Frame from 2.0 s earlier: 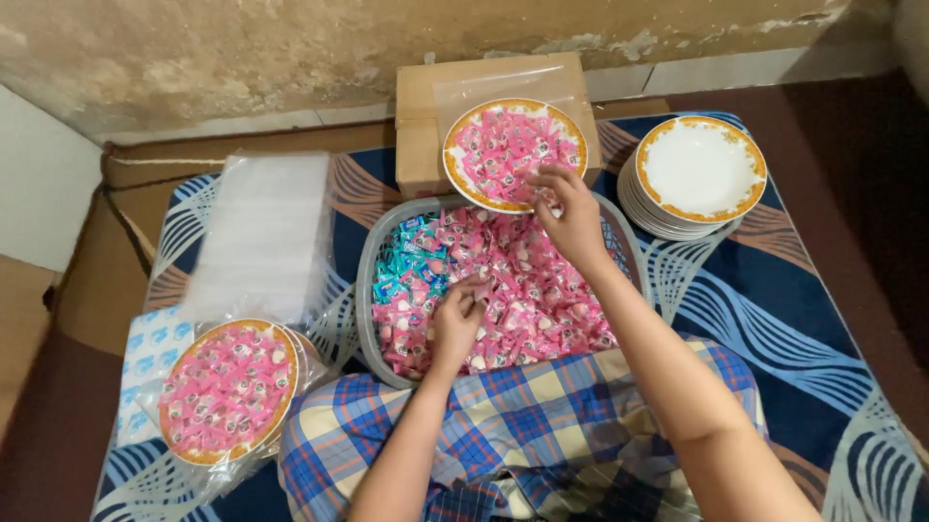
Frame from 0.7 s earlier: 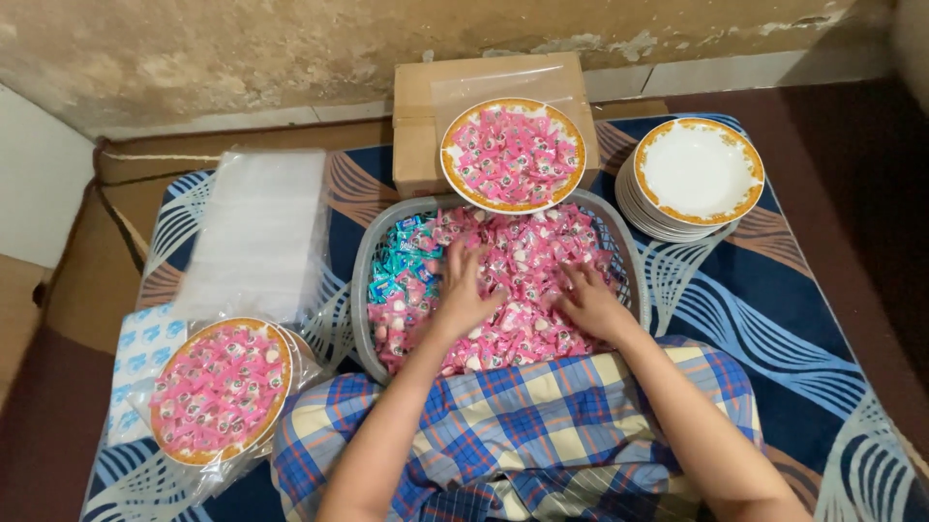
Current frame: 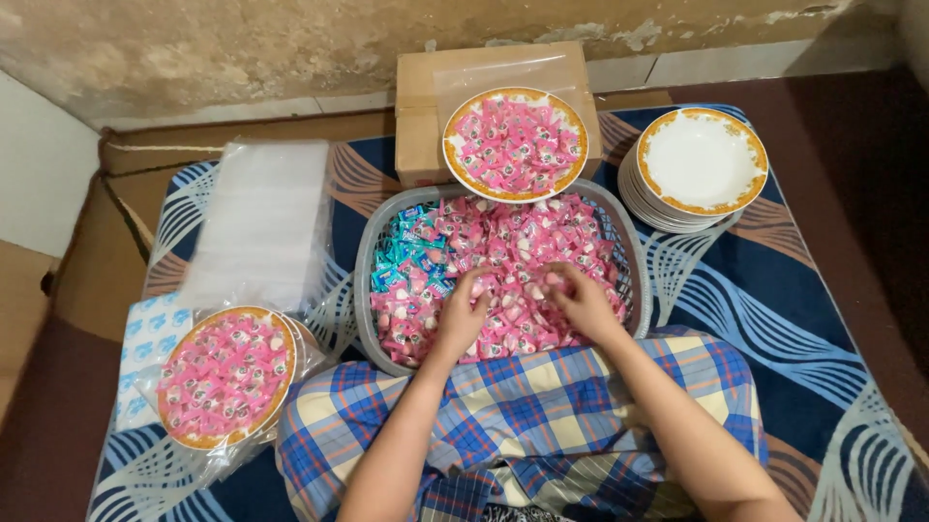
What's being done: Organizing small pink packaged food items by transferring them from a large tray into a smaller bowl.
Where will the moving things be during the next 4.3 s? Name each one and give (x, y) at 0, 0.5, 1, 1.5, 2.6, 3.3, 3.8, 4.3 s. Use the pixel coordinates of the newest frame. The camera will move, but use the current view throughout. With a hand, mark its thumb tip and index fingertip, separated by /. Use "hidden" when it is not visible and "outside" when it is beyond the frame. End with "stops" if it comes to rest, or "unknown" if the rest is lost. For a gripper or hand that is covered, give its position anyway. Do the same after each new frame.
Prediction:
pink wrapped candy: (540, 287) (564, 266) (573, 248) (547, 152) hidden hidden hidden hidden
pink wrapped candy: (483, 284) (480, 285) (489, 294) (477, 286) (457, 214) hidden hidden hidden
pink wrapped candy: hidden hidden hidden hidden hidden (548, 288) (562, 267) (553, 189)
pink wrapped candy: hidden hidden hidden hidden hidden (494, 290) (478, 276) (462, 283)
left hand: (492, 298)/(495, 267) (483, 299)/(488, 269) (486, 292)/(494, 285) (483, 291)/(490, 283) (459, 235)/(461, 216) (491, 301)/(505, 284) (474, 294)/(486, 263) (462, 277)/(466, 275)
right hand: (544, 298)/(538, 274) (575, 265)/(558, 252) (566, 247)/(568, 238) (544, 167)/(536, 133) (596, 259)/(590, 243) (542, 305)/(538, 275) (558, 274)/(553, 253) (553, 199)/(556, 184)

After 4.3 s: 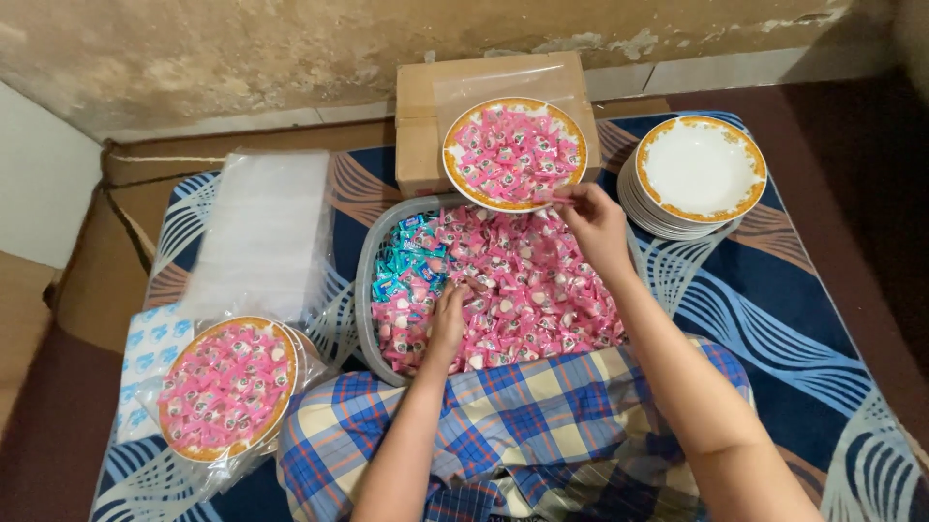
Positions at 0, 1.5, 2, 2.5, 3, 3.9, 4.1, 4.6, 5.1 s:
pink wrapped candy: hidden hidden (534, 300) (556, 275) (553, 243) hidden hidden hidden hidden
pink wrapped candy: hidden hidden hidden (477, 291) (466, 294) (465, 176) (471, 139) (475, 149) (476, 150)
left hand: (463, 285)/(467, 283) (514, 302)/(504, 271) (492, 317)/(497, 295) (475, 307)/(487, 273) (478, 298)/(470, 286) (475, 177)/(467, 175) (480, 153)/(478, 153) (482, 163)/(470, 150) (477, 162)/(462, 146)
right hand: (552, 208)/(555, 193) (567, 294)/(566, 256) (531, 315)/(524, 296) (570, 273)/(563, 271) (551, 240)/(554, 228) (564, 276)/(555, 260) (564, 276)/(555, 261) (562, 279)/(552, 266) (549, 286)/(541, 272)

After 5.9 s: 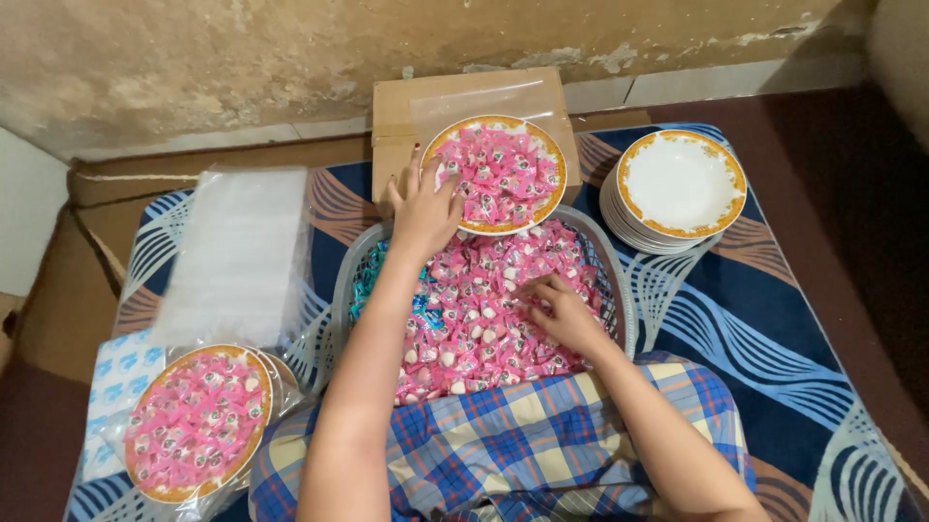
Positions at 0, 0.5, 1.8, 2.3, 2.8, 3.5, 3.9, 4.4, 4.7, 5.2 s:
pink wrapped candy: hidden hidden hidden hidden hidden hidden (518, 306) (542, 296) (541, 297) (561, 281)
left hand: (459, 197)/(459, 180) (531, 223)/(521, 194) (498, 171)/(478, 163) (505, 161)/(495, 142) (514, 161)/(515, 134) (517, 326)/(530, 294) (472, 339)/(477, 319) (455, 314)/(455, 293) (460, 314)/(454, 293) (463, 317)/(460, 299)
right hand: (529, 313)/(521, 298) (528, 314)/(526, 297) (528, 316)/(526, 297) (527, 315)/(526, 296) (525, 316)/(524, 296) (519, 330)/(512, 284) (522, 329)/(514, 313) (557, 303)/(566, 259) (546, 306)/(558, 269) (553, 286)/(554, 268)

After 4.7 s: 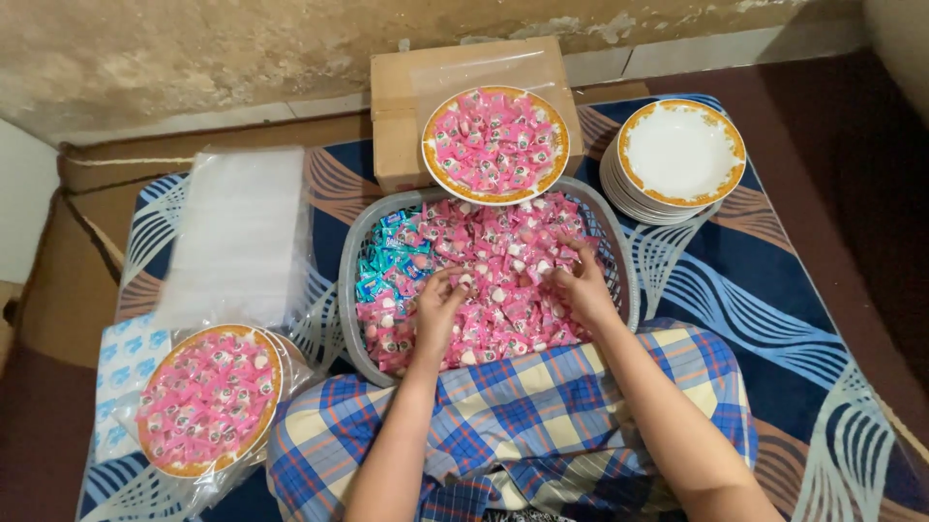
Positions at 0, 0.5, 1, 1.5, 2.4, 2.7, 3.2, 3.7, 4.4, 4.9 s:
pink wrapped candy: (547, 268) (567, 251) (537, 205) hidden hidden hidden hidden hidden hidden hidden
pink wrapped candy: (463, 280) (473, 276) (450, 260) (462, 152) hidden hidden hidden hidden hidden hidden
pink wrapped candy: hidden hidden hidden hidden hidden (538, 279) (557, 256) (573, 189) hidden hidden
pink wrapped candy: hidden hidden hidden hidden hidden (480, 288) (472, 277) (482, 286) (471, 203) (456, 140)
left hand: (467, 287)/(461, 267) (470, 290)/(467, 272) (451, 266)/(449, 251) (459, 160)/(456, 153) (497, 321)/(491, 281) (483, 295)/(488, 288) (461, 290)/(475, 267) (482, 294)/(477, 276) (466, 210)/(453, 195) (460, 154)/(455, 132)
right hand: (552, 277)/(563, 240) (559, 256)/(560, 238) (540, 204)/(543, 197) (556, 280)/(553, 272) (526, 310)/(516, 271) (534, 296)/(528, 276) (559, 268)/(557, 241) (576, 198)/(581, 182) (587, 249)/(579, 237) (576, 255)/(573, 246)

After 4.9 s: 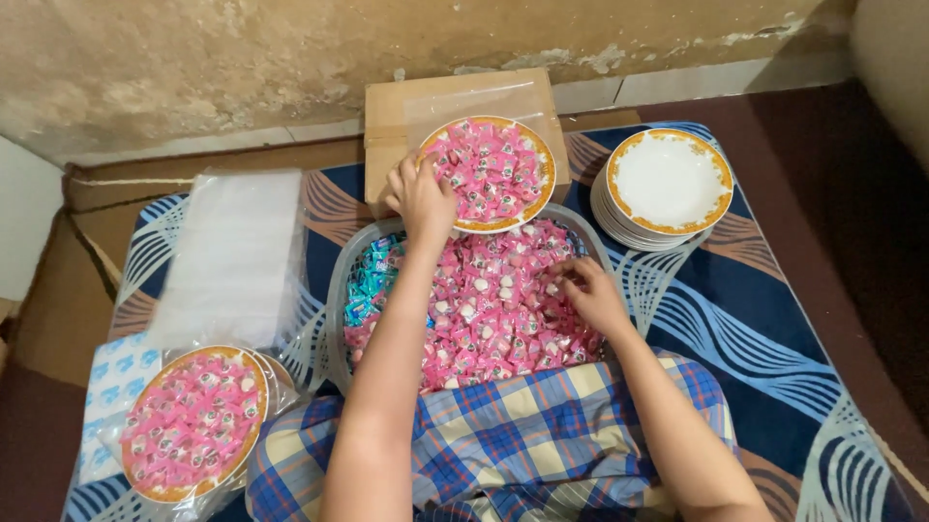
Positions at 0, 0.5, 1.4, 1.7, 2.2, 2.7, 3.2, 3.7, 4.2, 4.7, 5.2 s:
pink wrapped candy: hidden hidden (542, 292) (545, 279) (549, 176) hidden hidden hidden hidden hidden hidden
pink wrapped candy: hidden hidden (448, 309) (456, 313) (455, 315) (455, 241) (472, 182) hidden hidden hidden hidden
left hand: (444, 182)/(438, 160) (477, 363)/(474, 325) (446, 327)/(445, 291) (455, 324)/(460, 306) (457, 323)/(463, 306) (454, 248)/(448, 237) (476, 200)/(479, 180) (488, 188)/(475, 167) (485, 189)/(472, 166) (487, 306)/(487, 283) (477, 335)/(481, 318)
right hand: (558, 281)/(554, 272) (522, 342)/(514, 305) (539, 297)/(538, 275) (543, 274)/(542, 266) (545, 179)/(550, 166) (578, 268)/(578, 257) (561, 278)/(558, 268) (558, 280)/(553, 271) (554, 283)/(550, 274) (530, 316)/(531, 276) (515, 336)/(505, 312)

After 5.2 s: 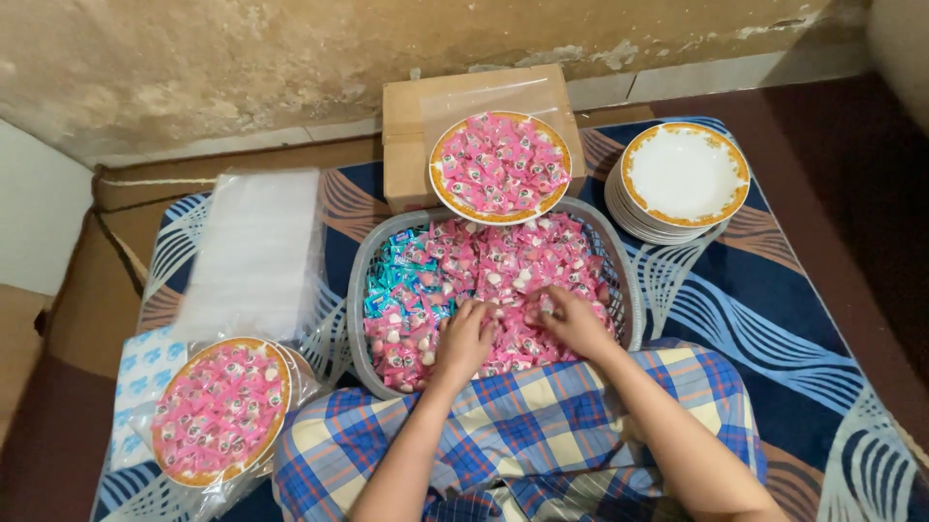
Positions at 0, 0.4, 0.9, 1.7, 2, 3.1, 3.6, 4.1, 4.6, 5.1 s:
pink wrapped candy: (543, 304) (552, 290) (554, 283) (538, 203) hidden hidden hidden hidden hidden hidden
pink wrapped candy: (492, 315) (466, 299) (459, 297) (468, 302) (466, 247) hidden hidden hidden hidden hidden
pink wrapped candy: hidden hidden hidden hidden hidden hidden (570, 303) (564, 292) (547, 287) (556, 188)
left hand: (493, 327)/(497, 310) (469, 310)/(470, 281) (469, 303)/(465, 294) (470, 303)/(472, 294) (474, 253)/(471, 243) (446, 316)/(447, 300) (473, 321)/(475, 300) (465, 317)/(470, 302) (463, 303)/(457, 294) (466, 311)/(446, 288)
right hand: (531, 326)/(521, 303) (559, 276)/(548, 278) (549, 279)/(550, 271) (534, 218)/(534, 192) (567, 283)/(560, 264) (530, 329)/(523, 306) (563, 278)/(555, 269) (558, 303)/(562, 272) (568, 292)/(558, 287) (545, 196)/(552, 168)

